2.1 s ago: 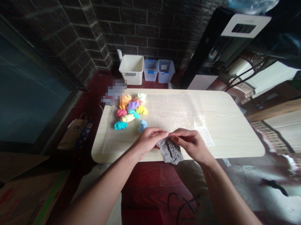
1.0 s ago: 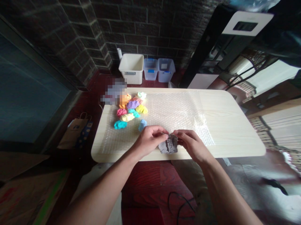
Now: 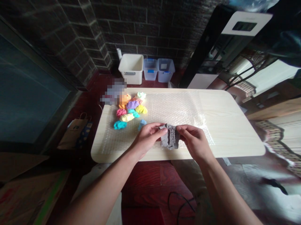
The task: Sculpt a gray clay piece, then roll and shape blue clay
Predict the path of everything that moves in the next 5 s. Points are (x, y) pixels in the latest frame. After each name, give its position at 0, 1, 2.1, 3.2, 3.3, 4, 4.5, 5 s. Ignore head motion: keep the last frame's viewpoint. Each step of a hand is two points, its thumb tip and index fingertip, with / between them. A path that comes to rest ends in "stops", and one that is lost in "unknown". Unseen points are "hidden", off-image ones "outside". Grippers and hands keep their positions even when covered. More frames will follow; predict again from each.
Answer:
gray textured clay piece: (170, 137) (167, 145) (168, 142) (169, 140) (172, 137) (171, 143) stops
left hand: (170, 129)/(169, 126) (171, 136)/(170, 140) (171, 135)/(169, 134) (171, 133)/(169, 129) (171, 134)/(170, 132) (172, 136)/(170, 134) (170, 131)/(169, 133) (171, 135)/(171, 135)
right hand: (177, 128)/(176, 131) (173, 137)/(170, 133) (171, 134)/(170, 136) (174, 130)/(173, 132) (177, 129)/(177, 132) (172, 135)/(169, 133) (172, 135)/(170, 138) (169, 135)/(167, 139)

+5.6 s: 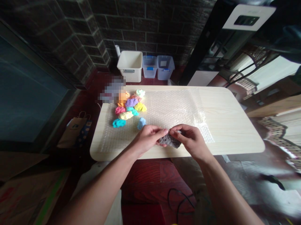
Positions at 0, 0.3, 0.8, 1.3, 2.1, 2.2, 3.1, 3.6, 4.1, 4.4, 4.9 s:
gray textured clay piece: (169, 140) (169, 140) (169, 136) (168, 137) (167, 133) (169, 128) (164, 129) (167, 122) (171, 134) (171, 140) (172, 142)
left hand: (172, 131)/(170, 135) (172, 132)/(168, 138) (171, 130)/(168, 134) (171, 129)/(168, 133) (165, 121)/(167, 127) (166, 121)/(167, 127) (165, 122)/(165, 129) (166, 126)/(161, 113) (168, 125)/(167, 133) (171, 130)/(169, 138) (172, 132)/(170, 140)
right hand: (170, 132)/(170, 133) (169, 132)/(168, 133) (175, 126)/(170, 130) (172, 129)/(169, 132) (173, 127)/(171, 131) (175, 125)/(174, 128) (175, 123)/(174, 122) (172, 130)/(175, 115) (177, 124)/(175, 121) (172, 131)/(170, 131) (173, 132)/(172, 133)

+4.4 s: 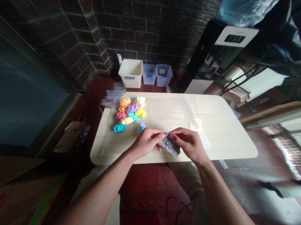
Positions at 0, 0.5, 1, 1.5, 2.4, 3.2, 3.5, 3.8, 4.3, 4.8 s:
gray textured clay piece: (169, 144) (170, 146) (170, 146) (170, 145) (169, 146) (169, 147) (170, 146) (169, 142) (167, 148) (166, 152)
left hand: (169, 135)/(167, 143) (170, 136)/(169, 145) (170, 136)/(169, 140) (169, 135)/(168, 138) (167, 132)/(165, 137) (167, 134)/(168, 131) (168, 136)/(167, 130) (168, 135)/(167, 130) (169, 137)/(167, 134) (170, 138)/(166, 129)
right hand: (170, 136)/(169, 136) (171, 137)/(171, 138) (169, 137)/(168, 138) (169, 137)/(167, 136) (167, 136)/(168, 136) (168, 136)/(169, 139) (169, 136)/(167, 136) (172, 132)/(169, 129) (170, 135)/(169, 137) (169, 137)/(164, 136)

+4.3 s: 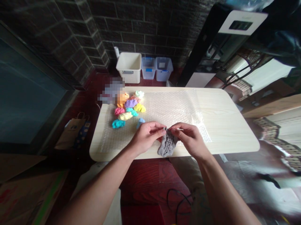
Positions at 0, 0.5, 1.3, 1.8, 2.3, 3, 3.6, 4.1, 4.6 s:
gray textured clay piece: (167, 143) (166, 147) (161, 146) (162, 142) (162, 143) (159, 141) (150, 166) (147, 170) (160, 156)
left hand: (169, 132)/(167, 129) (170, 133)/(166, 124) (168, 130)/(167, 140) (169, 129)/(169, 137) (168, 129)/(165, 140) (162, 131)/(164, 133) (147, 152)/(144, 133) (123, 159)/(133, 142) (144, 168)/(148, 142)
right hand: (171, 129)/(170, 132) (170, 131)/(164, 131) (168, 136)/(163, 134) (166, 133)/(163, 129) (165, 134)/(163, 131) (167, 129)/(162, 129) (153, 156)/(143, 147) (153, 165)/(143, 152) (167, 140)/(157, 127)

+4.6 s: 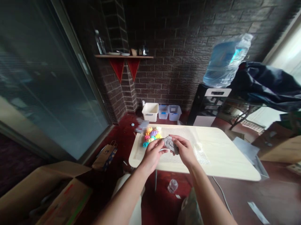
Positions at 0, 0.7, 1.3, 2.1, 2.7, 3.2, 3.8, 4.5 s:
gray textured clay piece: (170, 144) (169, 135) (163, 134) stops
left hand: (166, 141)/(166, 140) (165, 132)/(167, 133) (163, 136)/(162, 133) (165, 138)/(165, 135) (162, 138)/(161, 132) (162, 137)/(162, 133) (164, 139)/(162, 135) (162, 137)/(162, 133)
right hand: (172, 139)/(169, 138) (169, 130)/(168, 132) (163, 137)/(163, 131) (164, 140)/(164, 134) (162, 140)/(162, 133) (163, 138)/(163, 133) (164, 139)/(163, 134) (165, 136)/(165, 133)

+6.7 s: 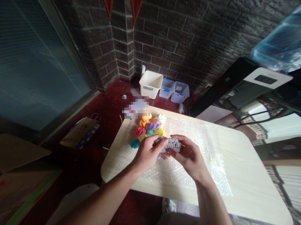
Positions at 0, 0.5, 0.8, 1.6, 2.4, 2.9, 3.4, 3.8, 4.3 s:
gray textured clay piece: (169, 145) (169, 145) (173, 159) (175, 174) (171, 155) (170, 148) (168, 147) (169, 146) (166, 152)
left hand: (170, 140)/(169, 142) (171, 141)/(169, 143) (174, 153)/(172, 154) (174, 169)/(172, 170) (173, 150)/(169, 150) (173, 143)/(171, 141) (176, 153)/(171, 143) (172, 145)/(167, 140) (172, 148)/(169, 150)
right hand: (171, 150)/(172, 139) (175, 146)/(173, 136) (173, 155)/(173, 153) (173, 171)/(178, 163) (178, 154)/(175, 148) (178, 161)/(175, 141) (175, 160)/(175, 142) (178, 148)/(178, 140) (174, 148)/(173, 143)

